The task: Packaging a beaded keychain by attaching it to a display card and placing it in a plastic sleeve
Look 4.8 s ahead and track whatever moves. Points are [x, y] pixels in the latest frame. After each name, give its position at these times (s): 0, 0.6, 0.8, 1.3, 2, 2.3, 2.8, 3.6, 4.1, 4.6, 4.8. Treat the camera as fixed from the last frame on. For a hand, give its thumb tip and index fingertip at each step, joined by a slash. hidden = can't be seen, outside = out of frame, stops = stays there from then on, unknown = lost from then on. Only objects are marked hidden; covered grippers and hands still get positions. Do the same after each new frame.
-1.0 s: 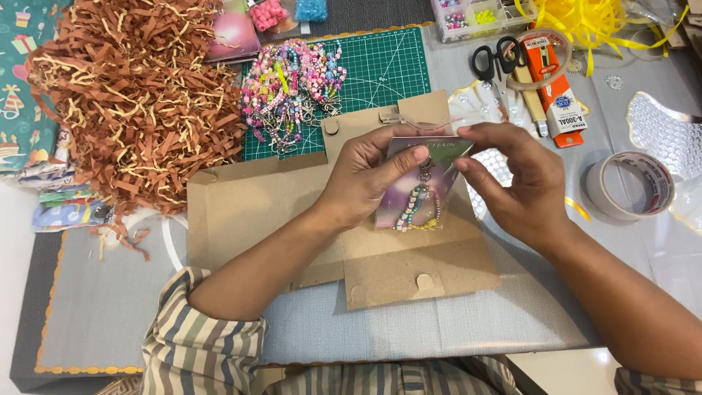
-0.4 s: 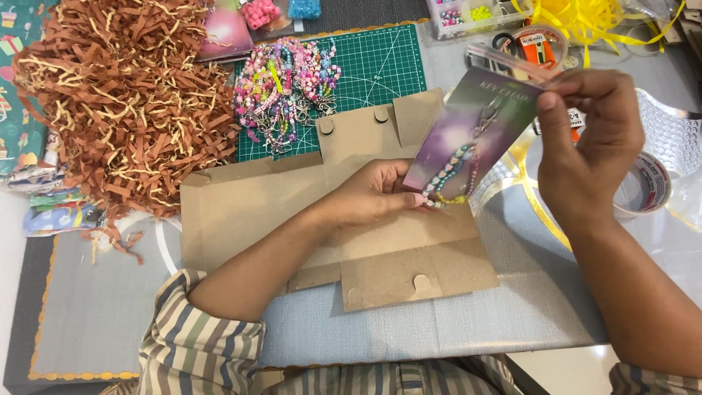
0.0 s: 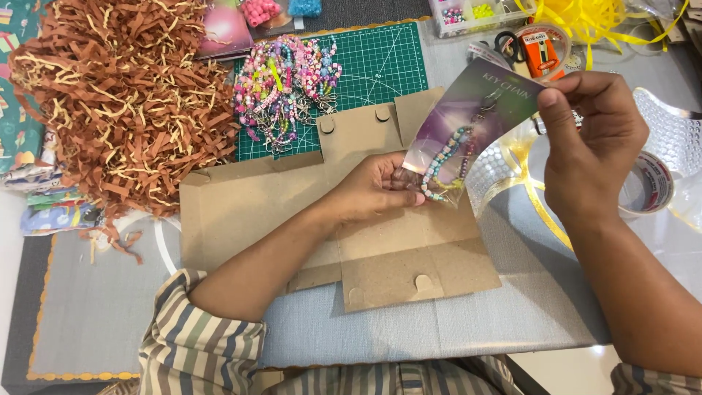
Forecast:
beaded keychain on purple card in clear sleeve: [469, 128] [466, 129] [467, 130] [467, 132] [454, 159] [452, 162] [454, 148] [454, 148] [451, 153] [440, 172] [436, 181]
left hand: [423, 204]/[432, 175] [425, 197]/[430, 171] [424, 193]/[431, 171] [427, 190]/[433, 171] [424, 222]/[443, 193] [423, 222]/[443, 189] [427, 203]/[441, 177] [431, 218]/[440, 188] [428, 226]/[442, 190] [429, 198]/[441, 187] [428, 186]/[439, 182]
right hand: [546, 88]/[560, 90] [541, 91]/[558, 91] [537, 94]/[551, 94] [533, 91]/[543, 79] [505, 109]/[511, 92] [499, 113]/[501, 102] [484, 125]/[496, 81] [489, 122]/[506, 96] [494, 115]/[500, 104] [473, 138]/[479, 116] [471, 137]/[471, 123]

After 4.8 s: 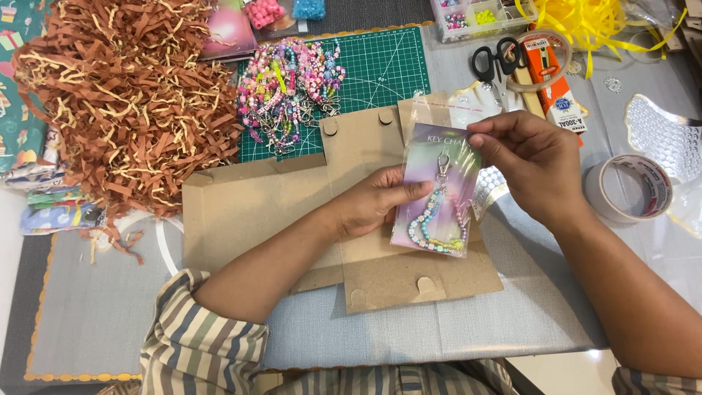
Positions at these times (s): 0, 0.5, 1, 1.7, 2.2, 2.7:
beaded keychain on purple card in clear sleeve: [438, 184] [431, 188] [422, 197] [424, 206] [427, 204] [436, 197]
left hand: [430, 189]/[440, 185] [428, 177]/[430, 155] [410, 144]/[415, 130] [402, 151]/[396, 123] [417, 162]/[419, 150] [414, 157]/[413, 132]
right hand: [473, 141]/[473, 127] [461, 154]/[481, 110] [452, 145]/[451, 135] [460, 153]/[455, 155] [450, 155]/[445, 147] [445, 151]/[447, 152]

